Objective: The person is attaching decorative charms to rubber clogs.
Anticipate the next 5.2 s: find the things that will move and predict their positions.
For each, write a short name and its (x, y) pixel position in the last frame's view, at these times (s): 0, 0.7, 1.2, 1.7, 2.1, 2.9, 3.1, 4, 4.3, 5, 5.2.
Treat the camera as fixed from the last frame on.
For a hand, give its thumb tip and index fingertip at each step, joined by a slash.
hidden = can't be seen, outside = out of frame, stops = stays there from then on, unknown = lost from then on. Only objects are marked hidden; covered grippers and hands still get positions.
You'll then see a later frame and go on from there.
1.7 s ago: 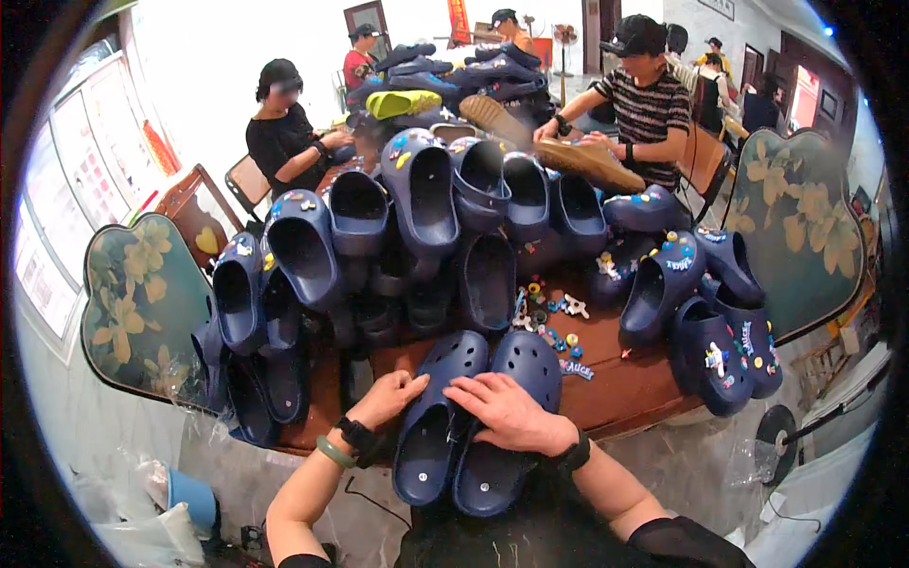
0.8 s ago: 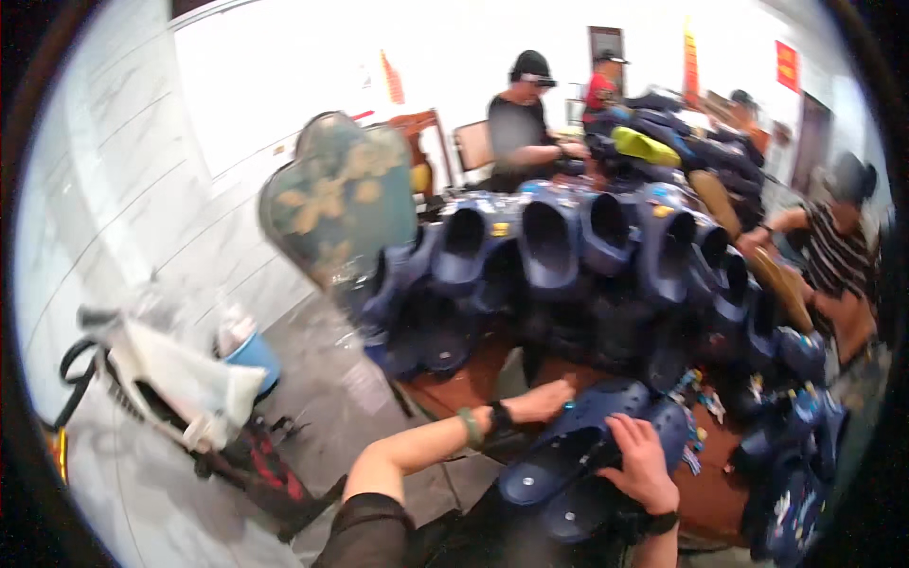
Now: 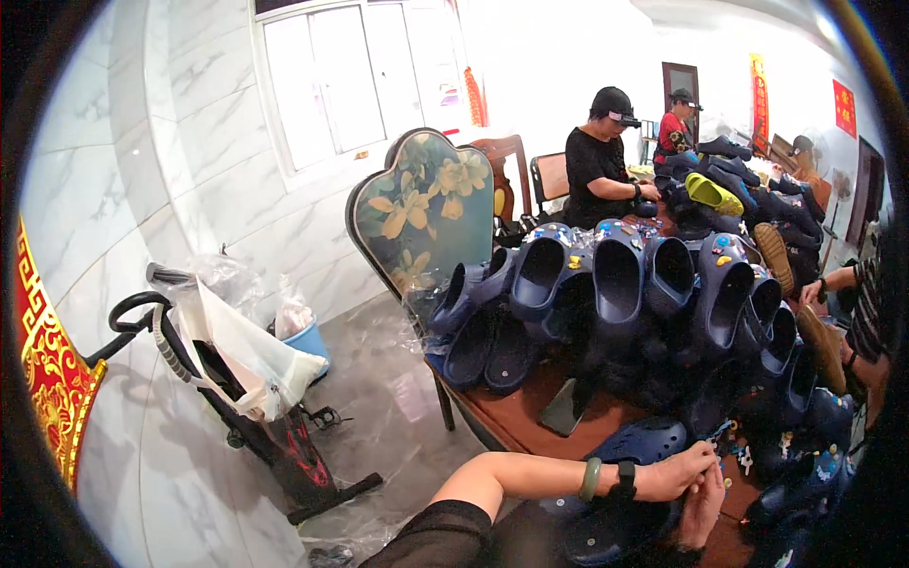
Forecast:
navy rubber clog: (622, 454) (625, 452) (629, 457) (622, 462) (623, 447) (619, 461) (618, 461) (598, 466) stops
navy rubber clog: (632, 523) (657, 504) (657, 509) (638, 517) (647, 498) (641, 519) stops
blue and white lettering charm: hidden hidden hidden hidden hidden (710, 505) (711, 504) (631, 445) (625, 445) (615, 455) (613, 449)
left hand: (695, 486)/(710, 476) (630, 507)/(664, 464) (630, 507)/(662, 472) (622, 511)/(654, 478) (618, 498)/(651, 464) (586, 521)/(610, 469) (585, 523)/(602, 477) (609, 524)/(623, 488) (608, 529)/(627, 492) (615, 518)/(615, 481) (613, 522)/(613, 487)
right hand: (712, 469)/(705, 454) (727, 447)/(735, 417) (729, 450)/(731, 447) (697, 452)/(687, 433) (708, 444)/(702, 438) (705, 513)/(715, 500) (709, 514)/(718, 502) (644, 444)/(643, 437) (636, 449)/(631, 440) (634, 461)/(627, 458) (633, 458)/(624, 452)

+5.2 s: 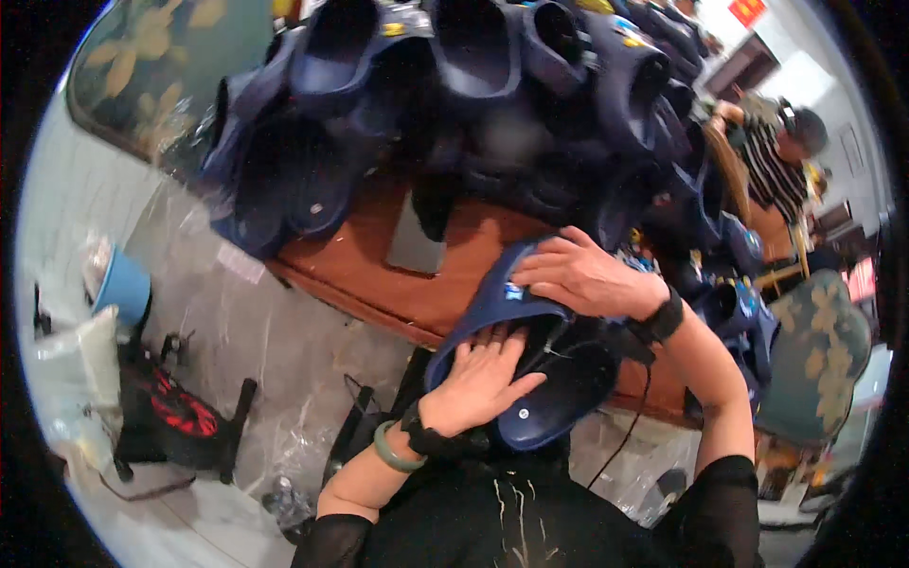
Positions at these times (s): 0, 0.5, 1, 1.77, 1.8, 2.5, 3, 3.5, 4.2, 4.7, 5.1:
navy rubber clog: (490, 312) (503, 300) (497, 275) (494, 283) (492, 283) (487, 287) (481, 288) (494, 282) stops
navy rubber clog: (561, 381) (561, 381) (563, 342) (558, 347) stops
blue and white lettering charm: (514, 291) (521, 252) stops
round blue charm with red center: hidden hidden (643, 298) (622, 257) (612, 252) (560, 241) stops
left hand: (538, 379)/(516, 329) (510, 385)/(501, 330) (475, 355)/(474, 272) (504, 358)/(502, 301) (505, 359)/(503, 302) (508, 360)/(505, 300) (508, 361)/(504, 298) (503, 357)/(501, 297) (496, 354)/(488, 296) stops
right hand: (541, 297)/(523, 287) (644, 321)/(646, 320) (622, 313)/(627, 299) (622, 257)/(617, 250) (610, 249)/(604, 243) (570, 253)/(557, 244) (568, 267)/(555, 252) (605, 235)/(596, 227) (646, 278)/(641, 263) (637, 291)/(626, 279) (642, 288)/(637, 279)

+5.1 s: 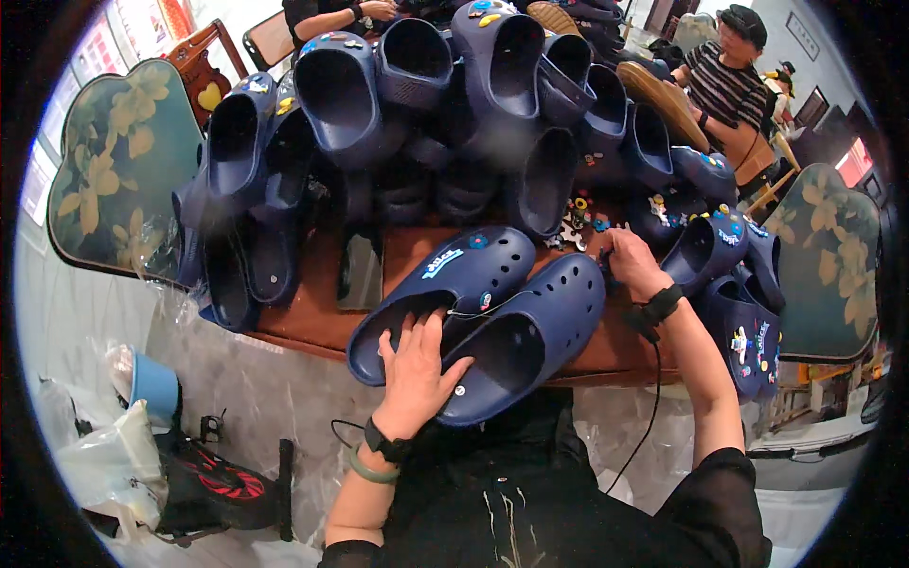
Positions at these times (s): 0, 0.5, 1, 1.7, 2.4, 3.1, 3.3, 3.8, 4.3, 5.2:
blue flower charm: hidden (561, 239) (501, 237) stops
small white and pink ring charm: hidden hidden hidden hidden hidden hidden (606, 297) (539, 252) (513, 261) (507, 260)
right hand: (611, 253)/(603, 246) (574, 241)/(566, 226) (520, 247)/(511, 235) (524, 260)/(505, 254) (598, 258)/(589, 241) (603, 313)/(603, 300) (613, 305)/(612, 296) (543, 252)/(539, 244) (515, 268)/(517, 268) (505, 273)/(510, 264)

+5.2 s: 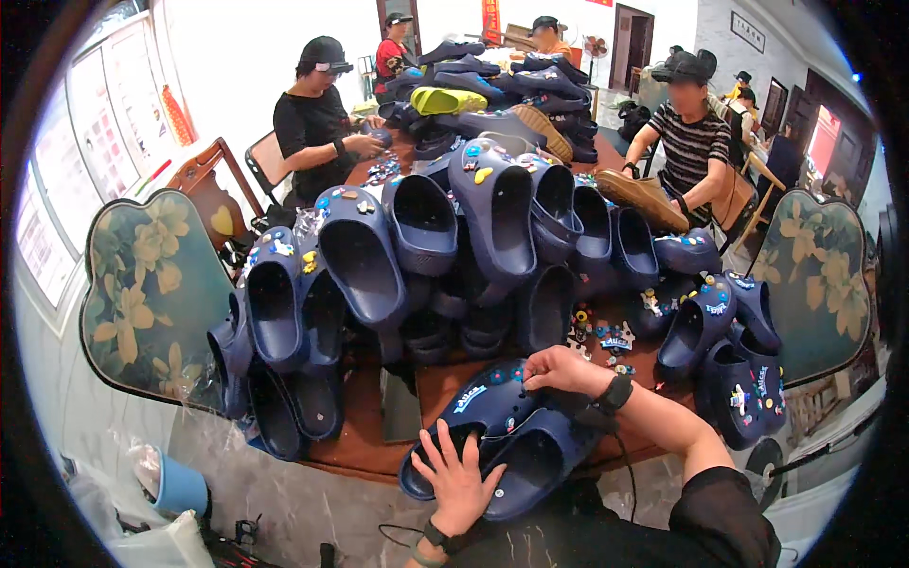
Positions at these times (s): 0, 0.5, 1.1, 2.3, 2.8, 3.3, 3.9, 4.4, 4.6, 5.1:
small white and pink ring charm: (524, 379) (526, 383) hidden (516, 383) hidden hidden hidden (546, 370) (538, 375) (536, 379)
right hand: (524, 391)/(528, 381) (532, 394)/(530, 384) (545, 401)/(539, 391) (524, 386)/(522, 384) (524, 394)/(526, 387) (527, 394)/(526, 384) (538, 399)/(539, 390) (550, 375)/(546, 367) (543, 377)/(535, 373) (541, 381)/(541, 376)

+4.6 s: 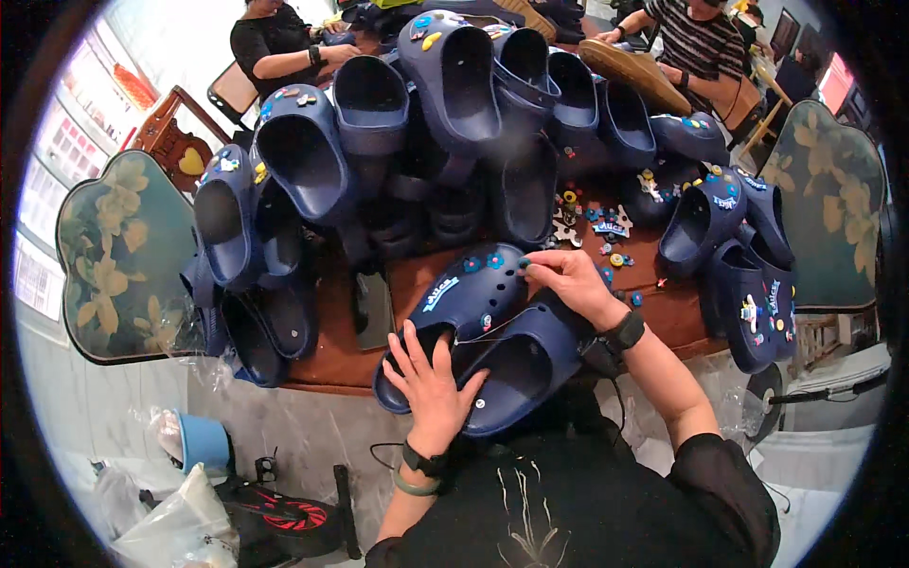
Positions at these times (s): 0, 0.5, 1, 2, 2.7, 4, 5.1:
round yellow charm: (616, 260) (616, 260) (616, 260) (616, 260) (616, 260) (606, 258) (503, 298)
right hand: (527, 269)/(520, 265) (526, 274)/(525, 267) (519, 275)/(520, 268) (549, 301)/(525, 286) (549, 298)/(524, 288) (615, 262)/(611, 254) (508, 305)/(511, 292)

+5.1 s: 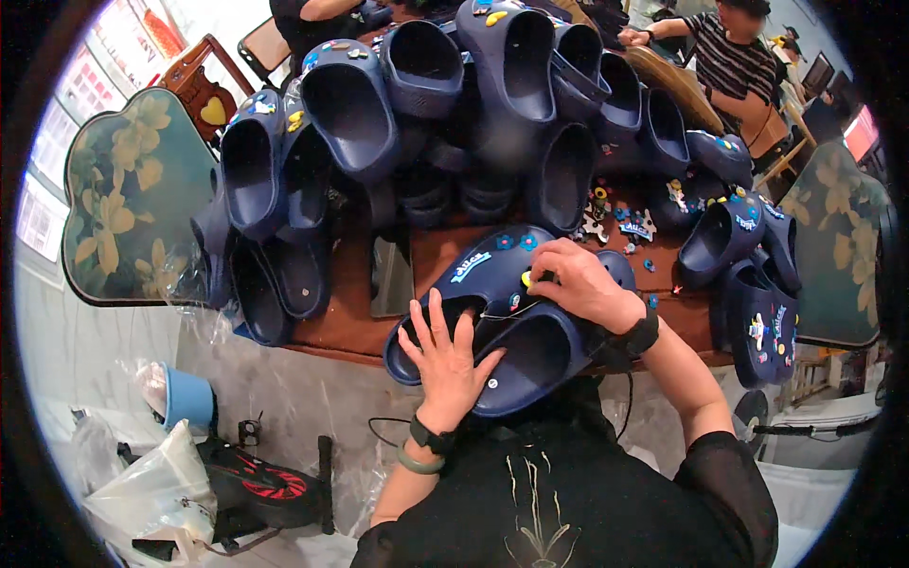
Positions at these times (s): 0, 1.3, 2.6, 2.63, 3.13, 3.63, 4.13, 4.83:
navy rubber clog: (547, 348) (547, 348) (547, 348) (547, 348) (547, 348) (550, 331) stops
left hand: (496, 353)/(469, 312) (503, 356)/(470, 320) (490, 347)/(456, 307) (488, 347)/(455, 306) (483, 356)/(450, 314) (484, 352)/(450, 311) (473, 349)/(442, 317) (471, 348)/(443, 315)
right hand: (532, 286)/(537, 274) (528, 290)/(530, 282) (580, 225)/(573, 225) (575, 227)/(569, 225) (541, 268)/(543, 252) (593, 330)/(592, 302) (620, 326)/(625, 319) (632, 239)/(629, 226)

